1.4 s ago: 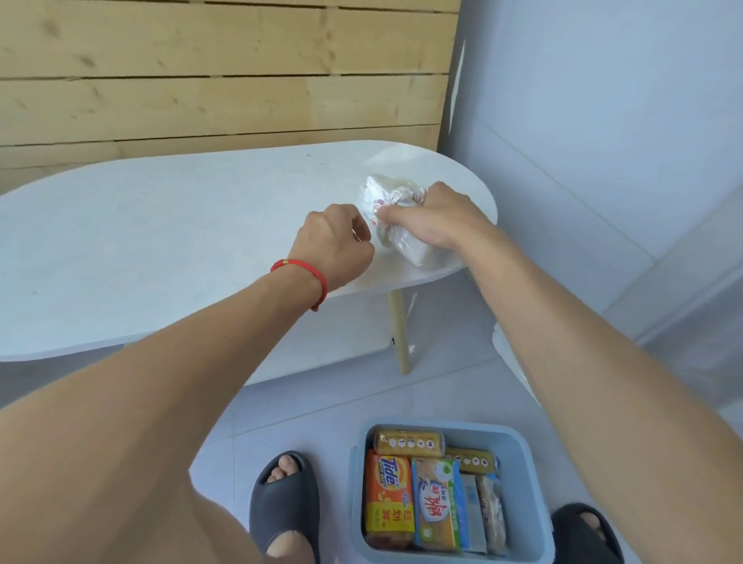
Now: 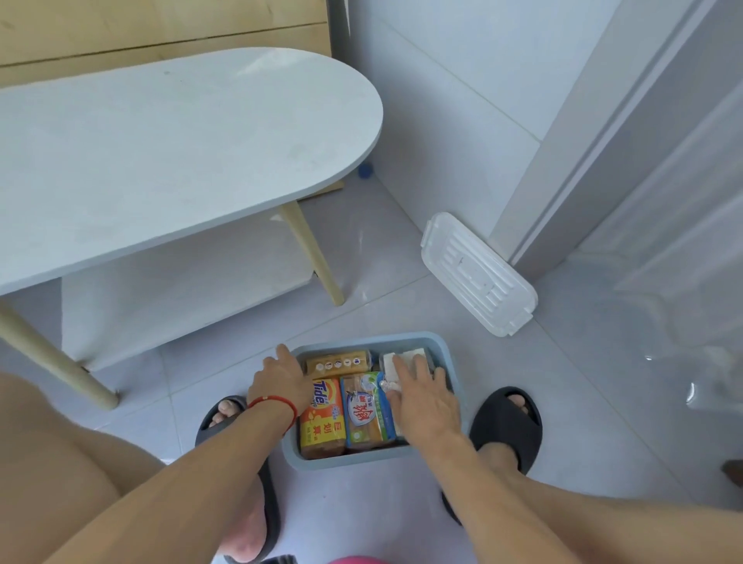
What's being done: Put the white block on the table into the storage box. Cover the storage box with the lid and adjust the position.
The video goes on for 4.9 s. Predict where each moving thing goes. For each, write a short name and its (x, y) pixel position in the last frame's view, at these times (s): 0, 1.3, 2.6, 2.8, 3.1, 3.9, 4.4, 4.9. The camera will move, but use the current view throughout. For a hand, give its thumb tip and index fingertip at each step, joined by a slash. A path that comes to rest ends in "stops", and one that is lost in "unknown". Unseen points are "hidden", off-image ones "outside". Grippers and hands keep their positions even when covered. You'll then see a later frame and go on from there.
white plastic-wrapped block: (406, 372) (406, 331) hidden hidden hidden hidden hidden hidden
white lid with gray handle: (477, 274) (459, 272) (379, 336) (366, 340) (374, 338) stops
blue storage box: (369, 401) (376, 342) hidden hidden hidden hidden hidden hidden
left hand: (309, 372)/(288, 356) (313, 360)/(297, 344) (307, 343)/(294, 334) (294, 348)/(282, 339) (303, 342)/(294, 316) (407, 367)/(409, 317) (407, 366)/(410, 318) (314, 343)/(277, 356)
right hand: (390, 382)/(399, 350) (494, 314)/(490, 320) (436, 325)/(429, 308) (443, 329)/(434, 297) (451, 321)/(434, 289) (441, 329)/(440, 328) (453, 321)/(446, 304) (360, 357)/(366, 314)

